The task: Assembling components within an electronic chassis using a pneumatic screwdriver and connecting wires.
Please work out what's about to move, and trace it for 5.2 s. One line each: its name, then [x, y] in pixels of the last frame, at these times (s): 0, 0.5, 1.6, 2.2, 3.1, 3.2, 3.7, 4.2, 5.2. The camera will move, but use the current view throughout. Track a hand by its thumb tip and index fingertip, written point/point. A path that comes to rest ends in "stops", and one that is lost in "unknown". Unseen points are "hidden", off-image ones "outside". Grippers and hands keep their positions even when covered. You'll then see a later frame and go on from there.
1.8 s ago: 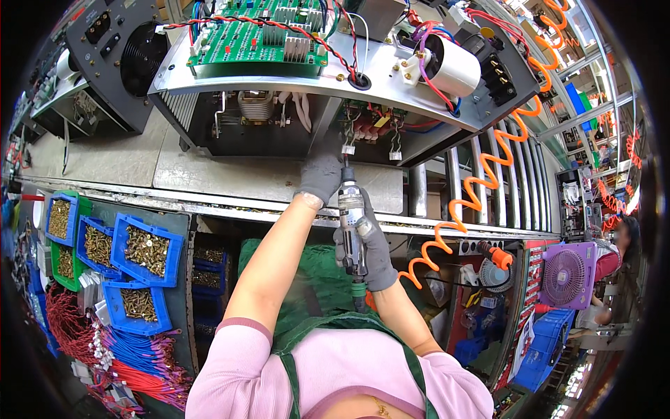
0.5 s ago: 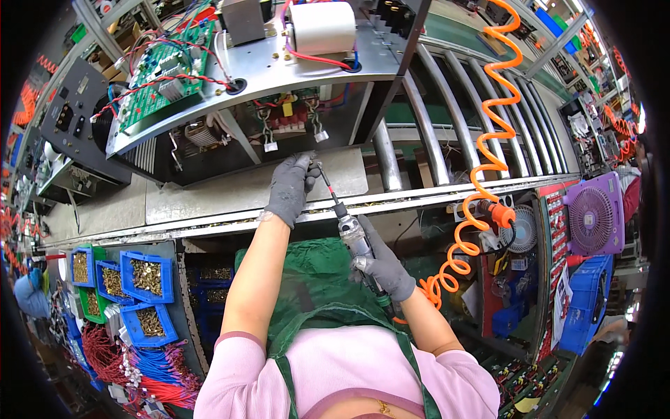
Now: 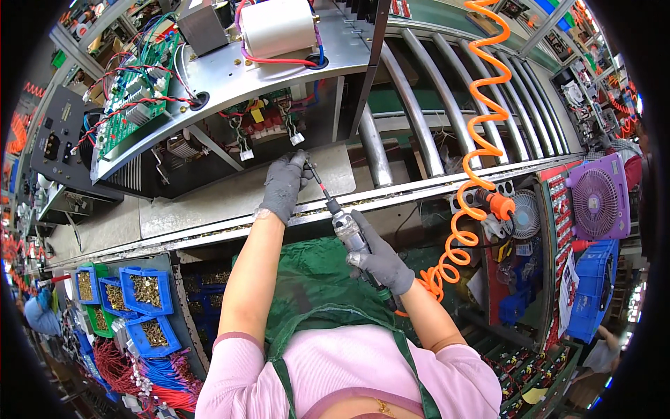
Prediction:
pneumatic screwdriver: [352, 237] [353, 225] [338, 210] [328, 207] [317, 207] [316, 207] [317, 209] [321, 211] [564, 274]
metal electronic chassis with green circuit board: [225, 94] [225, 94] [225, 94] [225, 94] [225, 94] [225, 94] [225, 94] [225, 94] [311, 77]
orange coiled air hose: [484, 136] [462, 117] [404, 103] [405, 101] [378, 101] [380, 98] [377, 108] [371, 94] [640, 222]
left hand: [302, 152]/[307, 156] [296, 143]/[289, 140] [303, 137]/[297, 124] [300, 140]/[299, 132] [304, 140]/[295, 116] [304, 140]/[296, 117] [308, 142]/[298, 121] [169, 191]/[178, 183] [144, 124]/[168, 104]
right hand: [350, 260]/[355, 214] [362, 240]/[353, 202] [339, 218]/[338, 181] [323, 223]/[333, 181] [319, 212]/[322, 182] [316, 212]/[322, 182] [325, 211]/[321, 181] [323, 209]/[325, 180] [573, 310]/[580, 255]

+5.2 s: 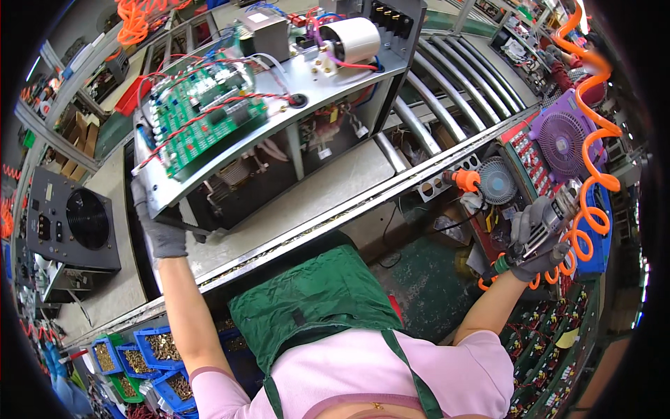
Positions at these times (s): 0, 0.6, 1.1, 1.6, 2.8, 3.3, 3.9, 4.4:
pneumatic screwdriver: [546, 220] [505, 224] [439, 239] hidden hidden hidden hidden hidden
metal electronic chassis with green circuit board: [277, 115] [394, 72] [459, 64] [459, 64] [459, 64] hidden hidden hidden
metal electronic chassis with green circuit board: [68, 230] [68, 230] [65, 223] [72, 221] [204, 122] [222, 129] [234, 175] [234, 175]
orange coiled air hose: [599, 147] [528, 114] [447, 37] [388, 50] stops
left hand: [135, 186]/[152, 165] [372, 86]/[349, 78] [101, 239]/[101, 248] [107, 250]/[105, 253] [132, 225]/[120, 214] [142, 235]/[138, 232] [155, 382]/[153, 375] outside
right hand: [566, 247]/[557, 198] [501, 276]/[510, 195] [445, 254]/[434, 235] [420, 195]/[427, 186] [325, 107]/[325, 97] [367, 129]/[372, 125] [345, 140]/[349, 142] [184, 320]/[185, 314]

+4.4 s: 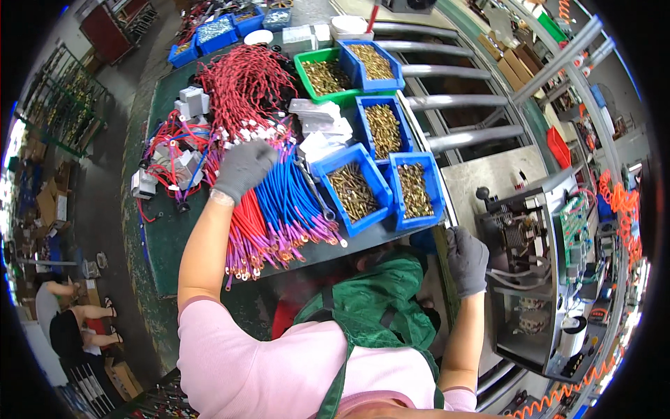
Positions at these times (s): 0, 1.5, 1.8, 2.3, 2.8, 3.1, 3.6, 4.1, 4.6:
metal electronic chassis with green circuit board: [550, 272] [550, 272] [550, 272] [550, 272] [550, 272] [550, 272] [550, 272] [550, 272] [536, 288]
red-handled brush: [373, 18] outside outside outside [390, 19] [395, 30] [553, 29] hidden hidden
left hand: [268, 151]/[258, 147] [287, 128]/[273, 120] [288, 129]/[273, 121] [287, 131]/[273, 123] [286, 132]/[272, 122] [286, 131]/[272, 122] [257, 119]/[254, 119] [499, 115]/[495, 107] [542, 173]/[538, 162]
right hand: [451, 236]/[454, 238] [384, 18]/[381, 9] [363, 7]/[365, 12] [360, 6]/[364, 13] [385, 20]/[384, 25] [394, 29]/[390, 33] [557, 32]/[551, 33] unknown

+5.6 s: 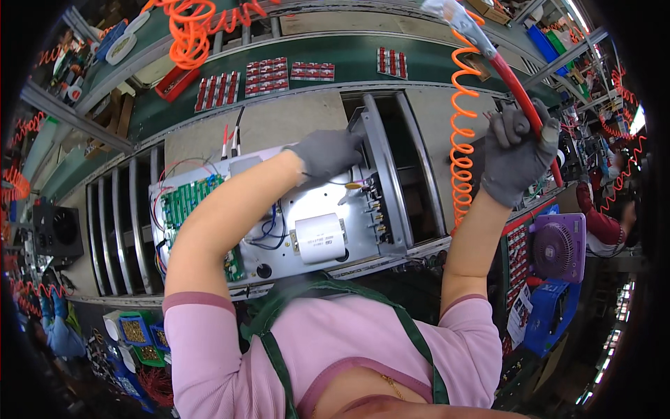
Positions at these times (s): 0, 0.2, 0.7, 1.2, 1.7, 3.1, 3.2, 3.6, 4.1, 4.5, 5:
red-handled brush: [510, 79] [521, 80] [490, 65] [440, 69] [339, 160] [350, 159] [350, 157] [360, 141] [154, 218] [117, 291] [119, 278]
left hand: [346, 161]/[349, 155] [330, 123]/[332, 121] [348, 123]/[359, 124] [350, 199]/[351, 171] [361, 240]/[359, 227] [359, 248]/[360, 236] [359, 247]/[361, 235] [368, 245]/[371, 231] [173, 332]/[165, 329] [195, 370]/[195, 370] [168, 375]/[170, 372]
right hand: [554, 130]/[534, 99] [562, 132]/[545, 102] [546, 109]/[524, 79] [498, 93]/[467, 68] [310, 178]/[311, 176] [329, 172]/[342, 175] [328, 172]/[340, 177] [365, 135]/[362, 124] [187, 236]/[167, 246] [136, 298]/[123, 304] [141, 288]/[127, 296]

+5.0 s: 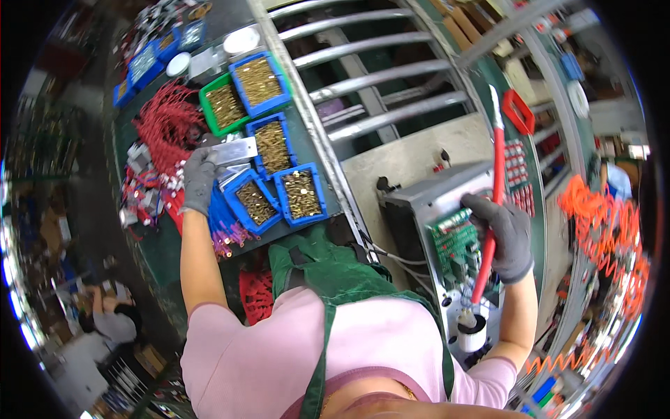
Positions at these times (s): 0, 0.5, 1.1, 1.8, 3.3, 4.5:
red-handled brush: [496, 199] [535, 280] [535, 349] [516, 357] [552, 270] [269, 31]
small rectangular metal plate: [232, 151] [505, 265] [519, 317] [485, 308] hidden hidden
left hand: [217, 151]/[221, 151] [501, 244]/[496, 243] [511, 310]/[525, 305] [487, 297]/[488, 293] [476, 285]/[481, 270] [265, 116]/[257, 107]
right hand: [476, 222]/[474, 205] [502, 298]/[517, 291] [515, 344]/[530, 346] [496, 351]/[509, 355] [521, 293]/[529, 285] [263, 27]/[263, 33]

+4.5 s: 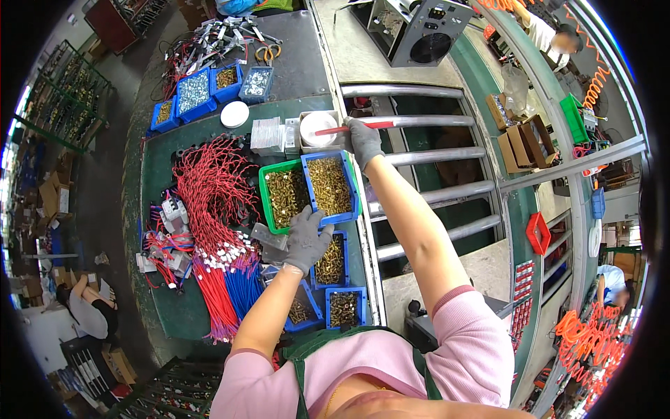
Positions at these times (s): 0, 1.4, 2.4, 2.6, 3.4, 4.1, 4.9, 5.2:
red-handled brush: [354, 128] [367, 129] [374, 124] [376, 111] [380, 107] [370, 132] [348, 245] [347, 258]
metal-backed module with red and blue wires: hidden [151, 236] [145, 264] [131, 294] [128, 263] [199, 250] [258, 276] [261, 276]
left hand: [330, 228]/[321, 211] [159, 217]/[154, 227] [163, 280]/[160, 276] [142, 299]/[141, 287] [143, 273]/[153, 247] [211, 262]/[212, 246] [267, 279]/[259, 254] [266, 280]/[257, 255]
right hand: [349, 121]/[346, 126] [369, 119]/[363, 123] [380, 116]/[374, 119] [368, 104]/[369, 111] [373, 97]/[371, 104] [371, 120]/[364, 126] [349, 227]/[333, 235] [326, 251]/[319, 250]

